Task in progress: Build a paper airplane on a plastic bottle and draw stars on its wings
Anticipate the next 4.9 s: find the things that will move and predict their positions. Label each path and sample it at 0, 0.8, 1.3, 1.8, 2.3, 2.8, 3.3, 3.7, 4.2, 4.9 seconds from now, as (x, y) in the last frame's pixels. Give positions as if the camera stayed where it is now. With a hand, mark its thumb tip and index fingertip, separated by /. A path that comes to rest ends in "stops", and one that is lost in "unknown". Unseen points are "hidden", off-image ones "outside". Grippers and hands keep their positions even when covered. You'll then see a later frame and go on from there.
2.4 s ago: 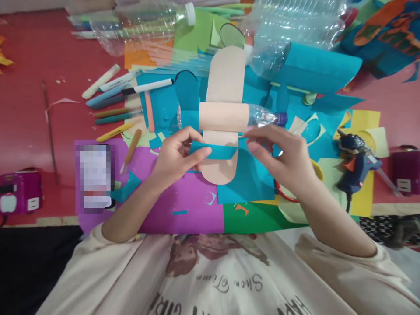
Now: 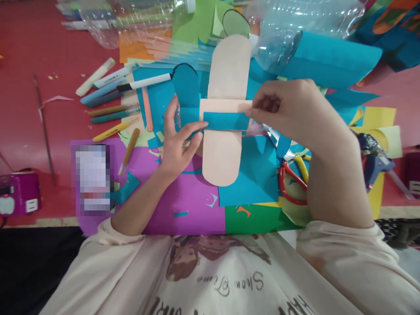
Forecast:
plastic bottle airplane with paper wings: (225, 115) (223, 119) (219, 122) stops
blue paper strip: (226, 121) (224, 123) (220, 129) (221, 129) (220, 128) (219, 127) (219, 127) (220, 128) stops
left hand: (201, 133)/(204, 128) (201, 138)/(178, 95) (205, 141)/(156, 86) (211, 144)/(152, 84) (213, 138)/(155, 79) (209, 134)/(156, 79) (204, 131)/(160, 79) (211, 134)/(156, 77) (204, 136)/(155, 82) (203, 132)/(161, 86)
right hand: (248, 113)/(260, 115) (246, 127)/(238, 101) (220, 133)/(223, 99) (216, 131)/(224, 96) (213, 132)/(223, 95) (227, 131)/(225, 100) (237, 124)/(228, 99) (216, 131)/(223, 100) (235, 131)/(229, 97) (233, 131)/(233, 93)

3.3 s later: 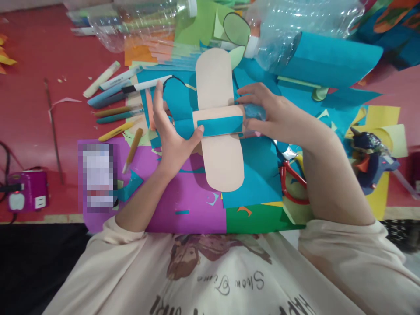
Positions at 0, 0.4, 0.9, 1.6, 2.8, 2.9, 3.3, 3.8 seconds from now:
plastic bottle airplane with paper wings: (219, 121) (219, 121) (219, 121) (219, 122) (219, 121) (219, 114) (220, 96) (221, 96)
blue paper strip: (220, 126) (221, 127) (220, 128) (220, 129) (219, 128) (219, 121) (219, 107) (220, 106)
mustard yellow marker: (133, 149) (133, 149) (133, 149) (133, 149) (133, 149) (133, 149) (134, 145) (204, 152)
left hand: (205, 130)/(162, 80) (212, 133)/(159, 78) (206, 135)/(158, 83) (204, 131)/(164, 87) (192, 130)/(161, 88) (167, 124)/(145, 80) (143, 140)/(131, 130) (196, 161)/(199, 153)
right hand: (238, 123)/(229, 99) (217, 131)/(224, 101) (235, 130)/(230, 97) (233, 131)/(233, 93) (244, 135)/(238, 107) (243, 127)/(238, 97) (249, 113)/(247, 74) (222, 163)/(215, 148)

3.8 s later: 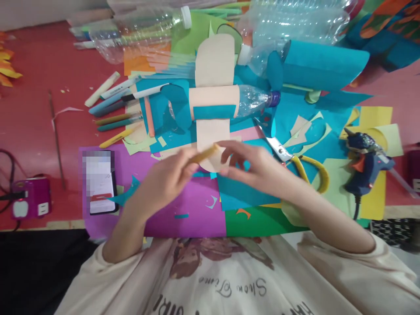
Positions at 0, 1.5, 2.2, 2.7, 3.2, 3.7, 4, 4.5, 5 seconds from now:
plastic bottle airplane with paper wings: (215, 102) (216, 112) (217, 118) stops
blue paper strip: (215, 112) (217, 124) hidden hidden hidden hidden hidden hidden hidden
mustard yellow marker: (201, 157) (259, 141) (243, 146) (229, 150) (229, 151) (237, 149) (244, 147) (252, 147) (265, 148)
left hand: (193, 166)/(197, 157) (208, 158)/(213, 152) (206, 161)/(206, 140) stops
right hand: (218, 167)/(212, 152) (252, 135)/(241, 139) (224, 149)/(226, 145) (212, 152)/(212, 152) (213, 154)/(211, 153) (222, 151)/(220, 151) (228, 149)/(227, 150) (236, 147)/(236, 150) (243, 146)/(245, 150)

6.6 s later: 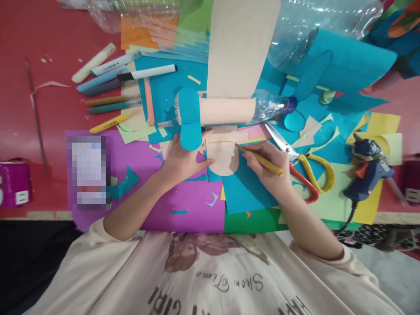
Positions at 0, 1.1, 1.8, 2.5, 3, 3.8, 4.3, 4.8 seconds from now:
mustard yellow marker: (261, 159) (244, 177) (236, 185) (258, 151) (247, 146) (245, 147) (244, 152) (244, 157)
right hand: (244, 154)/(243, 153) (229, 171)/(226, 172) (222, 180)/(219, 181) (240, 150)/(236, 146) (236, 143)/(233, 139) (233, 145)/(230, 142) (232, 149)/(230, 150) (231, 153)/(230, 158)

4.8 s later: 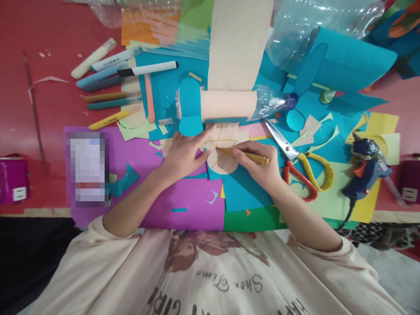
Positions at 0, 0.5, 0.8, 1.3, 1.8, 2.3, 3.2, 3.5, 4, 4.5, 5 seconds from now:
mustard yellow marker: (244, 155) (240, 163) (239, 167) (253, 148) (245, 143) (250, 148) (262, 158) (264, 160) (240, 152) (232, 152) (234, 156)
right hand: (232, 151)/(230, 156) (225, 160)/(224, 166) (224, 164)/(222, 171) (241, 143)/(236, 145) (235, 142)/(232, 137) (240, 146)/(237, 147) (254, 155)/(254, 163) (254, 158)/(257, 167) (229, 152)/(228, 147) (221, 154)/(219, 149) (224, 157)/(220, 154)

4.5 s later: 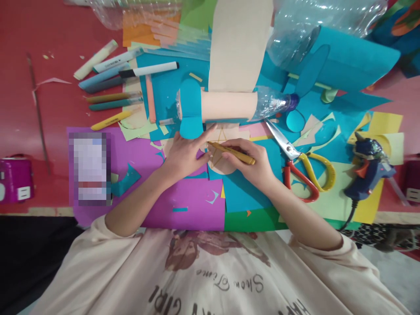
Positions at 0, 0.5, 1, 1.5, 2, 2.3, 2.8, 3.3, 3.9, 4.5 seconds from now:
mustard yellow marker: (232, 152) (235, 156) (246, 165) (259, 176) (266, 180) (276, 180) (252, 141) (249, 153) (245, 157) (244, 162)
right hand: (222, 154)/(220, 149) (225, 157)/(221, 154) (235, 163)/(231, 165) (246, 172)/(242, 175) (253, 175)/(249, 178) (258, 173)/(255, 174) (272, 124)/(237, 130) (237, 148)/(230, 147) (228, 154)/(227, 153) (224, 160)/(225, 164)

